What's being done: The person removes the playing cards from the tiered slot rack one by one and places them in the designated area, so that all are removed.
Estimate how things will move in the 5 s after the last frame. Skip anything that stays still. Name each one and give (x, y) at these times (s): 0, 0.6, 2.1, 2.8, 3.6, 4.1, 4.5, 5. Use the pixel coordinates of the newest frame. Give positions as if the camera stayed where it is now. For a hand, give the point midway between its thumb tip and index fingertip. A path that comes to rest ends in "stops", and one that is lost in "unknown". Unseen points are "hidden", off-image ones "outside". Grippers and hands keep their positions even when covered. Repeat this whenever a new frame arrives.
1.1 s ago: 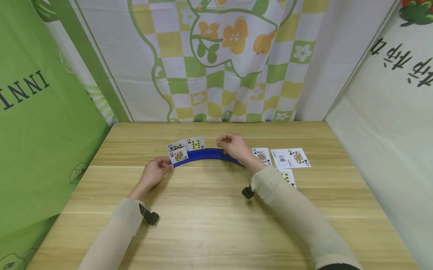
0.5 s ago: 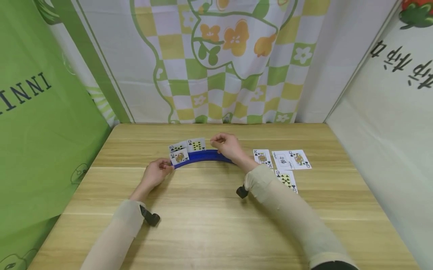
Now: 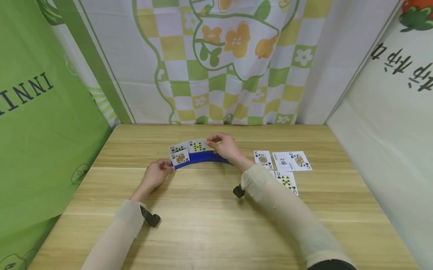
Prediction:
nine of spades playing card: (198, 146) (198, 147) (210, 152) (218, 155) (236, 157) (243, 158) (250, 159) (257, 160)
right hand: (210, 141) (208, 141) (218, 143) (227, 145) (244, 146) (252, 147) (259, 148) (266, 149)

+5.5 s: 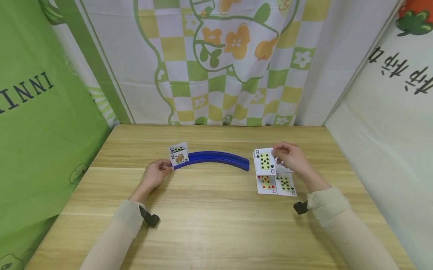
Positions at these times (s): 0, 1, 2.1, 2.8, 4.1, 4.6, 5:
nine of spades playing card: (265, 161) (280, 166) (298, 172) (304, 177) (305, 184) stops
right hand: (274, 150) (290, 153) (305, 160) (312, 165) (316, 173) (307, 167) (296, 164)

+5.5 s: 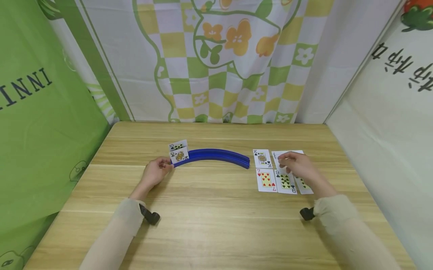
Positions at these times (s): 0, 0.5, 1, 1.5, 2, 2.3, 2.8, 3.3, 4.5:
right hand: (282, 159) (273, 157) (262, 156) (251, 157) (241, 157) (236, 156) (227, 155) (222, 154) (208, 153)

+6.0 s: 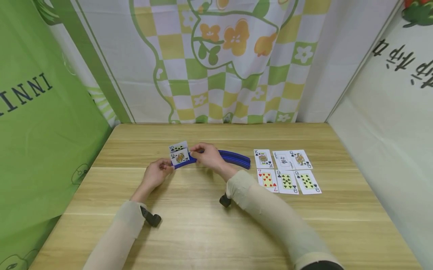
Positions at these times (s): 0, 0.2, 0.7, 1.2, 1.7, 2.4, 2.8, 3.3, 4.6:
queen of clubs playing card: (180, 157) (180, 157) (181, 158) (181, 158) (185, 159) (196, 163) (202, 164) (211, 166) (235, 172)
right hand: (194, 152) (192, 151) (190, 151) (190, 151) (193, 149) (203, 151) (209, 153) (218, 154) (243, 160)

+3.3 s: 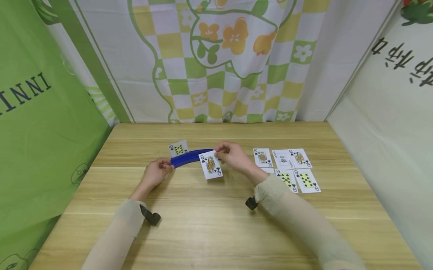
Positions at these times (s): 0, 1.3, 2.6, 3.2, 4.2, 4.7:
queen of clubs playing card: (210, 165) (234, 171) (261, 184) (266, 194) (270, 204) (268, 205)
right hand: (217, 153) (243, 159) (270, 170) (274, 179) (279, 193) (280, 192)

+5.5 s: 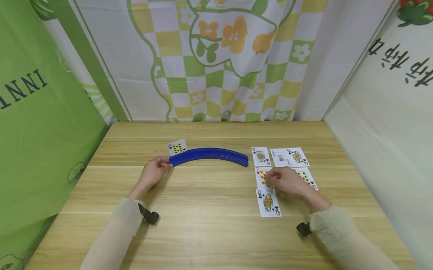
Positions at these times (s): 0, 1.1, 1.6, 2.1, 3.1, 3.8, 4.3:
right hand: (268, 181) (249, 168) (239, 158) (230, 154) (215, 151) (206, 147) (201, 145)

